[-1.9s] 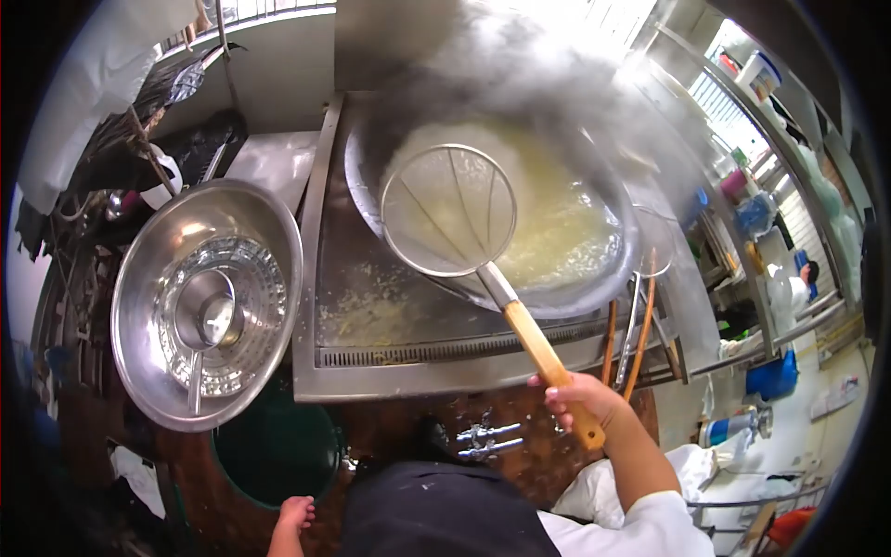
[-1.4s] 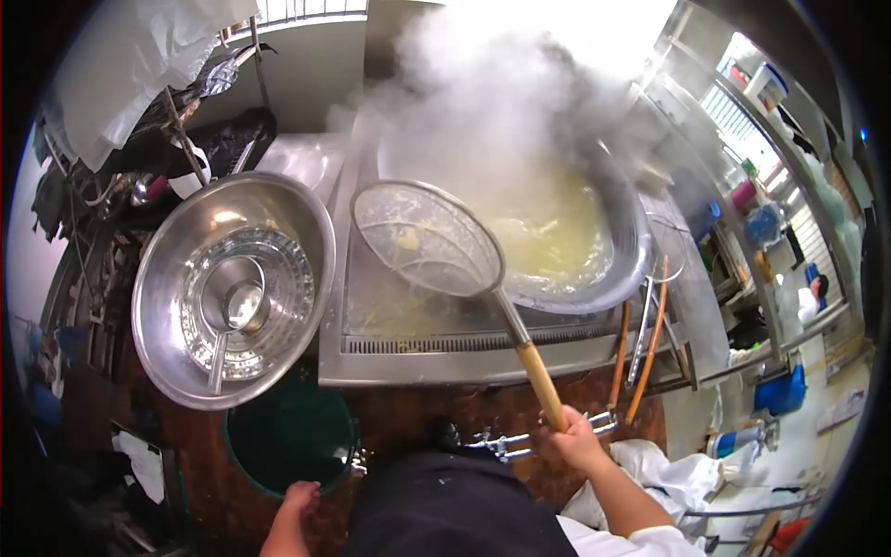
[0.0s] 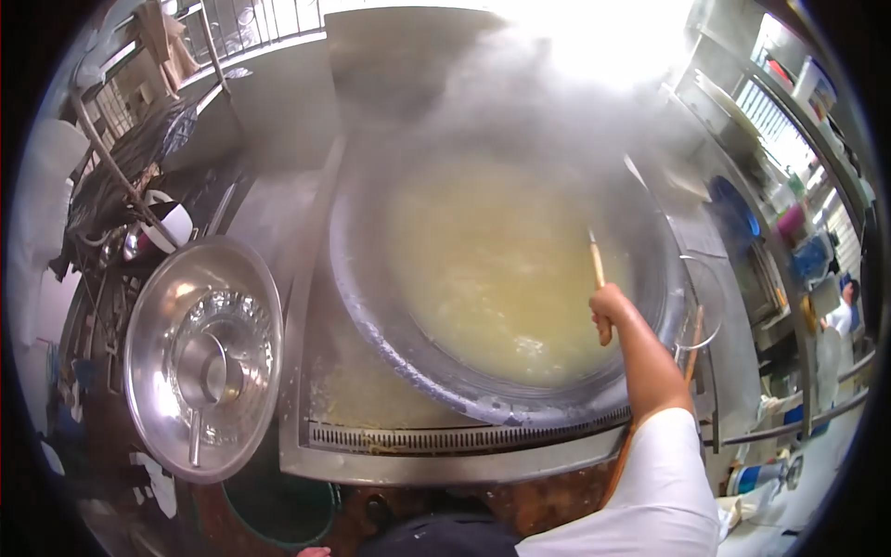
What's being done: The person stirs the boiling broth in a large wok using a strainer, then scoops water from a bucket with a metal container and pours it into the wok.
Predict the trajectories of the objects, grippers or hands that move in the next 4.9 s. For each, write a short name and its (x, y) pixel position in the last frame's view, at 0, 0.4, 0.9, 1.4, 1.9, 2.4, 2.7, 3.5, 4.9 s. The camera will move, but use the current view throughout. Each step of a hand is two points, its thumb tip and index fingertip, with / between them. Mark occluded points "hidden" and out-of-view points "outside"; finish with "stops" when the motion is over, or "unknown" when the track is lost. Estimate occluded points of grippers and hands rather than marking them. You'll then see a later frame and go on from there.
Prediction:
wire mesh strainer with wooden handle: (592, 240) (523, 265) (452, 367) (436, 423) (461, 384) (678, 253) (602, 283) (464, 385) (440, 391)
left hand: (327, 548)/(326, 551) (326, 543)/(326, 544) (292, 526)/(292, 526) (294, 522)/(295, 524) (291, 514)/(292, 517) (318, 520)/(319, 522) (325, 532)/(326, 534) (296, 535)/(297, 537) (301, 510)/(301, 511)
right hand: (596, 301)/(595, 300) (534, 325)/(537, 326) (499, 471)/(485, 454) outside/(467, 556) (484, 539)/(493, 520) (664, 330)/(669, 324) (616, 361)/(617, 362) (520, 483)/(511, 475) (490, 539)/(493, 526)

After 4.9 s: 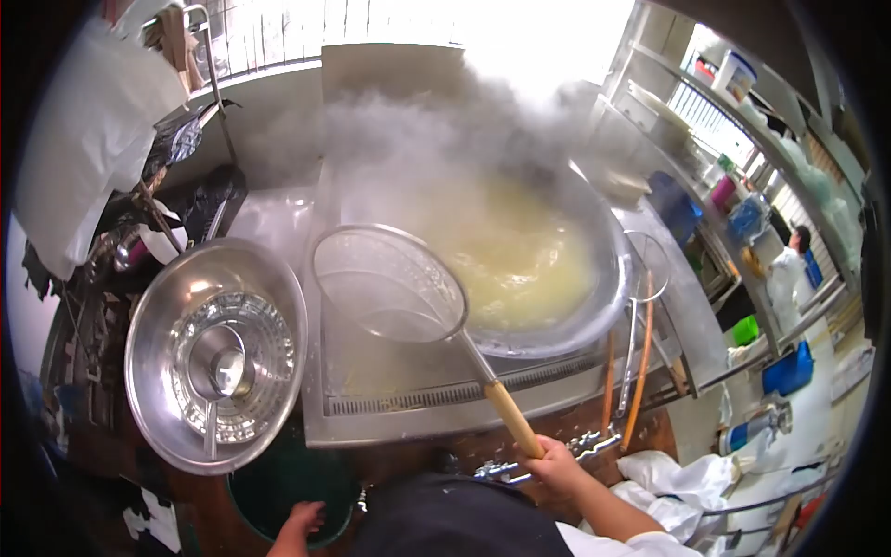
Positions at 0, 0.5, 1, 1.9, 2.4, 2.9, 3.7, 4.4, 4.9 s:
wire mesh strainer with wooden handle: (454, 330) (532, 222) (559, 214) (472, 304) (472, 342) (466, 345) (618, 219) (522, 317) (500, 335)
left hand: (321, 501)/(320, 505) (340, 486)/(338, 490) (352, 530)/(352, 534) (325, 520)/(326, 524) (321, 510)/(318, 512) (317, 519)/(316, 522) (337, 505)/(338, 508) (344, 519)/(346, 523) (321, 525)/(321, 528)
right hand: (520, 456)/(519, 446) (565, 333)/(567, 328) (576, 262)/(575, 259) (525, 378)/(514, 375) (503, 474)/(507, 461) (517, 467)/(521, 455) (628, 271)/(629, 270) (566, 362)/(567, 366) (539, 451)/(536, 442)

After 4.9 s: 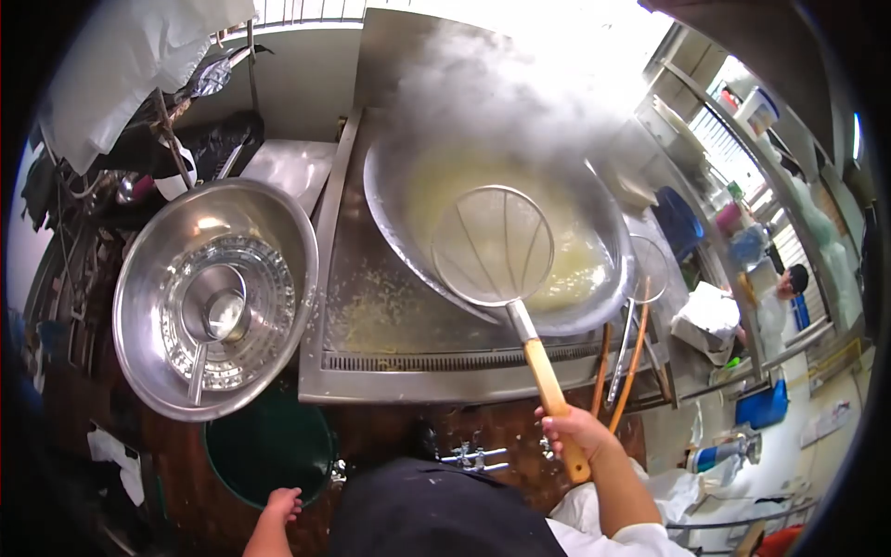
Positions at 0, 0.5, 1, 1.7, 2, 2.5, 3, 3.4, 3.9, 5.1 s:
wire mesh strainer with wooden handle: (515, 304) (474, 320) (467, 307) (622, 206) (565, 222) (521, 267) (495, 287) (472, 311) (556, 234) (501, 237)
left hand: (298, 487)/(298, 490) (297, 472)/(296, 476) (298, 474)/(296, 480) (320, 476)/(318, 480) (336, 492)/(334, 497) (326, 486)/(326, 489) (301, 490)/(299, 493) (300, 475)/(297, 476) (301, 478)/(300, 484) (317, 483)/(317, 484)
right hand: (541, 422)/(537, 414) (509, 460)/(512, 446) (526, 438)/(531, 424) (616, 266)/(619, 263) (577, 274)/(576, 275) (541, 323)/(543, 323) (532, 404)/(524, 393) (512, 448)/(517, 434) (569, 373)/(570, 361) (506, 285)/(507, 287)

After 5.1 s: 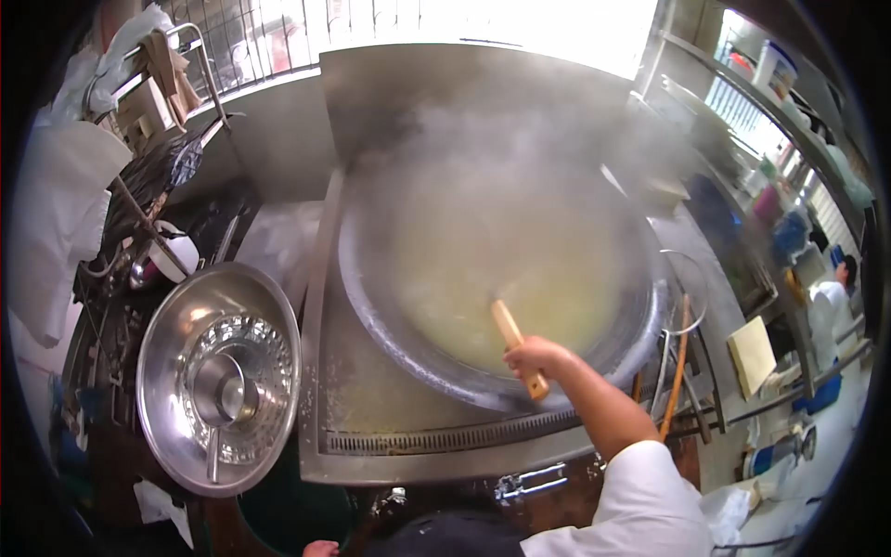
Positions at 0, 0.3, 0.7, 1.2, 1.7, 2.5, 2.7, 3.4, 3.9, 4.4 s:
wire mesh strainer with wooden handle: (496, 298) (474, 332) (453, 383) (474, 359) (656, 237) (505, 314) (476, 344) (479, 391) (479, 363) (656, 222)
left hand: (333, 543)/(335, 544) (322, 535)/(322, 538) (319, 534)/(320, 538) (322, 525)/(322, 529) (336, 526)/(336, 529) (339, 540)/(340, 544) (330, 537)/(330, 541) (324, 524)/(324, 528) (329, 528)/(329, 530) (346, 538)/(347, 540)
right hand: (505, 355)/(508, 355) (502, 421)/(501, 413) (487, 525)/(495, 506) (523, 501)/(533, 486) (656, 313)/(660, 307) (529, 379)/(535, 377) (518, 420)/(515, 418) (503, 546)/(509, 527) (524, 505)/(530, 486) (658, 300)/(661, 295)

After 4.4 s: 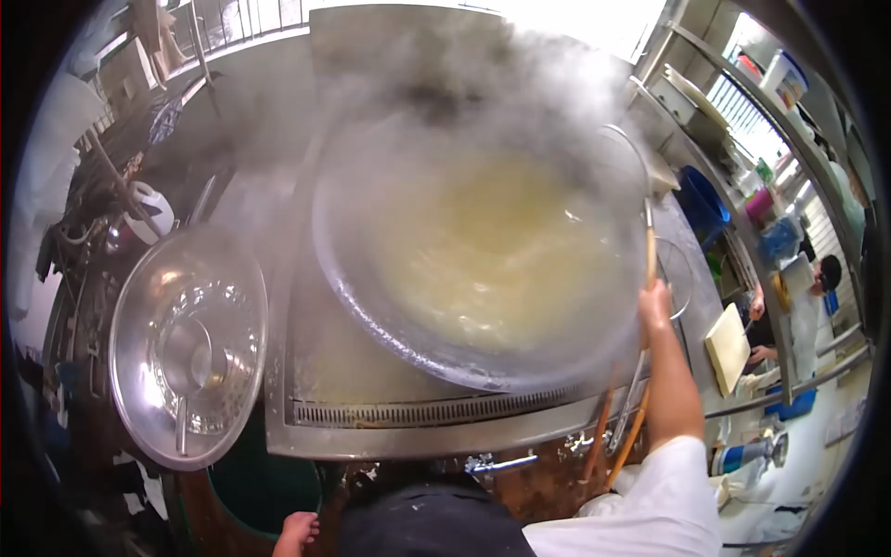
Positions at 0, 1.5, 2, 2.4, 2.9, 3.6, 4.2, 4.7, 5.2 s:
wire mesh strainer with wooden handle: (647, 206) (450, 369) (414, 357) (574, 228) (565, 212) (445, 300) (437, 367) (513, 286) (638, 223)
left hand: (314, 512)/(316, 514) (293, 504)/(294, 508) (296, 504)/(297, 505) (303, 503)/(303, 506) (323, 523)/(325, 524) (300, 515)/(302, 517) (293, 501)/(294, 505) (294, 501)/(295, 504) (309, 511)/(310, 511)
right hand: (643, 286)/(646, 281) (467, 528)/(474, 509) (478, 508)/(490, 487) (580, 363)/(583, 354) (577, 270)/(577, 268) (471, 385)/(468, 379) (463, 524)/(472, 504) (528, 450)/(537, 436) (644, 298)/(647, 291)

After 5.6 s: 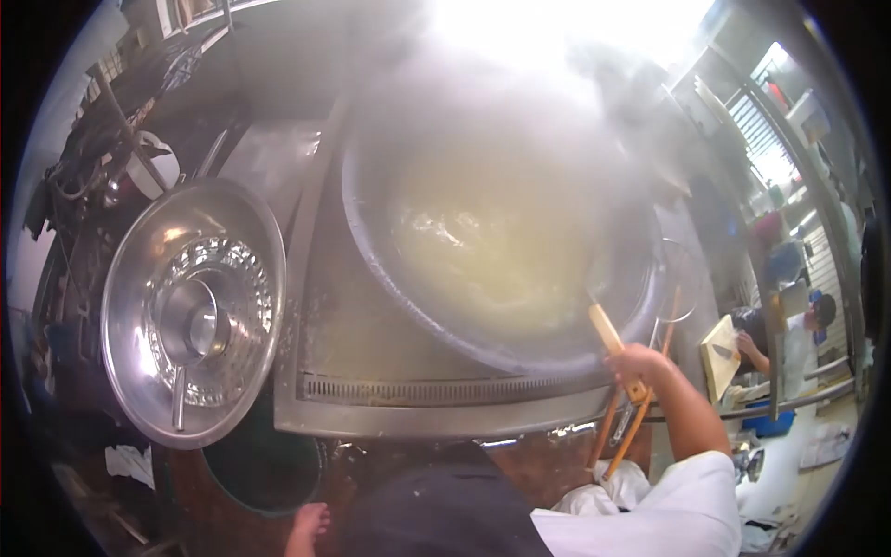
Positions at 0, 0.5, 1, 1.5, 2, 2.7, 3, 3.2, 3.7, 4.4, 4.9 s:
wire mesh strainer with wooden handle: (592, 298) (520, 343) (486, 346) (519, 301) (662, 213) (531, 256) (486, 302) (467, 339) (469, 400) (486, 414) (691, 371)
left hand: (322, 503)/(323, 504) (299, 490)/(300, 492) (292, 481)/(293, 484) (294, 474)/(293, 477) (300, 495)/(302, 497) (322, 504)/(323, 505) (300, 505)/(301, 506) (291, 511)/(294, 514) (306, 505)/(307, 508) (302, 517)/(303, 519) (351, 504)/(350, 506)
right hand: (606, 360)/(608, 362) (565, 443)/(556, 438) (490, 499)/(496, 485) (530, 466)/(537, 452) (652, 280)/(653, 277) (534, 317)/(539, 318) (510, 385)/(510, 379) (493, 444)/(486, 428) (478, 546)/(488, 527) (510, 539)/(526, 521) (634, 466)/(633, 461)

